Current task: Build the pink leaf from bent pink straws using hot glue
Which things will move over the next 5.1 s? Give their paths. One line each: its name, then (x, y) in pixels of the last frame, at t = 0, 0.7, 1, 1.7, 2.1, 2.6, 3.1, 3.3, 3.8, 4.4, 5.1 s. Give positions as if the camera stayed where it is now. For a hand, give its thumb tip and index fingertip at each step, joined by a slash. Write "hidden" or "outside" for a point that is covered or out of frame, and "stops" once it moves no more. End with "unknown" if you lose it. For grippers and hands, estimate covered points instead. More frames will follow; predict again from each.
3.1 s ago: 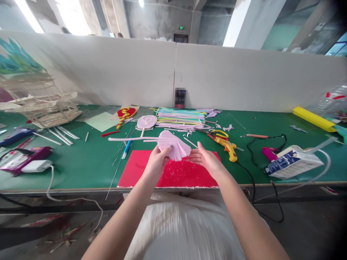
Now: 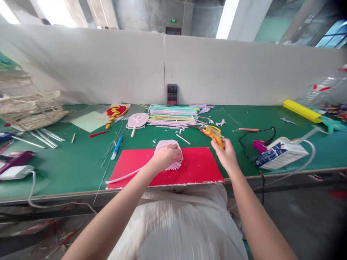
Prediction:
yellow hot glue gun: (213, 134) (202, 143) (196, 148) (187, 150) (187, 150) (189, 152) (190, 153) (191, 153) (194, 155) (198, 157) (209, 155)
left hand: (179, 159)/(182, 161) (172, 151)/(173, 151) (169, 148)/(167, 148) (168, 149)/(167, 148) (169, 149)/(167, 148) stops
right hand: (213, 142)/(218, 142) (201, 150)/(206, 148) (196, 157)/(202, 150) (192, 158)/(192, 152) (192, 158)/(191, 152) (194, 160)/(192, 154) (196, 161)/(194, 155) (197, 162)/(195, 157) (201, 165)/(199, 158) (204, 167)/(202, 160) (210, 164)/(214, 159)

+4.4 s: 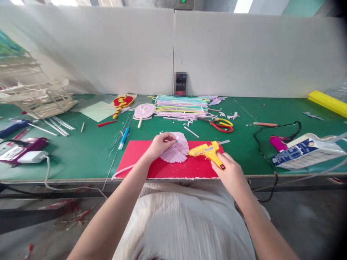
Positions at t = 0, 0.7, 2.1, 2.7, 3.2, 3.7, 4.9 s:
yellow hot glue gun: (208, 151) (220, 149) (231, 147) stops
left hand: (177, 141)/(175, 141) (176, 142)/(177, 141) (174, 167)/(176, 155) (174, 166)/(177, 154) stops
right hand: (214, 162)/(212, 154) (221, 159)/(224, 153) (188, 151)/(186, 152) (189, 152)/(188, 154) (187, 155)/(187, 156) (187, 158)/(185, 158) (189, 163)/(184, 158)

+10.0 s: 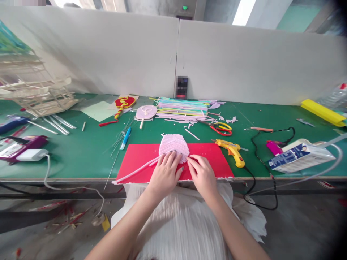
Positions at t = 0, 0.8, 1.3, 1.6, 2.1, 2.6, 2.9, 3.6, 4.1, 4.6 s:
pink straw leaf: (174, 148) (174, 148) (174, 148) (174, 148) (174, 148) (174, 148) (174, 148) (174, 149) (176, 146) (189, 137)
left hand: (182, 168)/(182, 156) (181, 169)/(182, 159) (181, 169)/(183, 158) (181, 169)/(182, 158) (181, 169)/(183, 158) (180, 169)/(183, 159) (180, 169)/(183, 159) (160, 147)/(160, 145) (169, 138)/(169, 135) (192, 127)/(196, 128)
right hand: (191, 163)/(186, 158) (191, 163)/(187, 157) (192, 164)/(185, 158) (192, 164)/(185, 158) (192, 164)/(185, 158) (192, 164)/(185, 157) (192, 165)/(185, 158) (192, 164)/(187, 152) (193, 163)/(189, 153) (194, 136)/(193, 130)

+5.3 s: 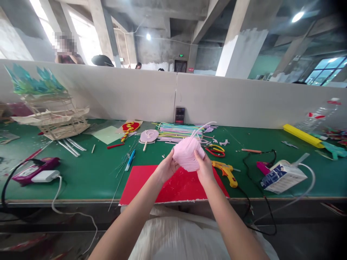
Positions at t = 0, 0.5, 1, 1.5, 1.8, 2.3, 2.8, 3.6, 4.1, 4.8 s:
pink straw leaf: (188, 154) (177, 162) (179, 165) (180, 165) (178, 161) (166, 153) (177, 160) (180, 164) (180, 165) (178, 164)
red and yellow scissors: (215, 150) (215, 150) (211, 151) (210, 150) (213, 144) (214, 164) (212, 168) (208, 173) (206, 173) (205, 173)
left hand: (174, 150)/(180, 151) (171, 155)/(173, 153) (173, 157)/(176, 156) (174, 157)/(177, 157) (172, 153)/(174, 152) (163, 145)/(162, 143) (175, 150)/(174, 149) (180, 154)/(178, 153) (179, 155)/(178, 154) (176, 154)/(176, 153)
right hand: (195, 151)/(194, 147) (220, 158)/(215, 155) (219, 152)/(215, 153) (214, 154)/(211, 150) (213, 145)/(215, 146) (207, 160)/(208, 169) unknown

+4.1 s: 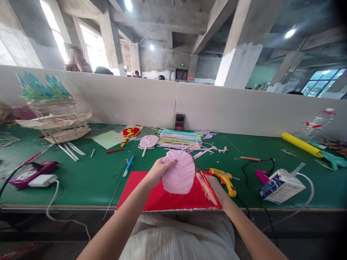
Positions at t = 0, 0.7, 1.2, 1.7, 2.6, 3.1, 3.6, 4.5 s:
pink straw leaf: (178, 172) (176, 171) (161, 165) (163, 177) (173, 184) (179, 188) stops
red and yellow scissors: (205, 181) (204, 181) (207, 174) (181, 157) stops
cut pink straw piece: hidden (189, 174) (189, 174) (189, 174) (202, 162) (226, 179) (230, 181) (196, 178)
left hand: (178, 161)/(177, 160) (176, 161)/(175, 160) (156, 157)/(157, 156) (156, 168)/(159, 167) unknown
right hand: (196, 174)/(203, 185) (196, 174)/(201, 185) (197, 168)/(202, 172) (180, 160)/(182, 154) (209, 158)/(205, 156) (223, 176)/(226, 172) (230, 179)/(229, 175) (194, 176)/(189, 174)

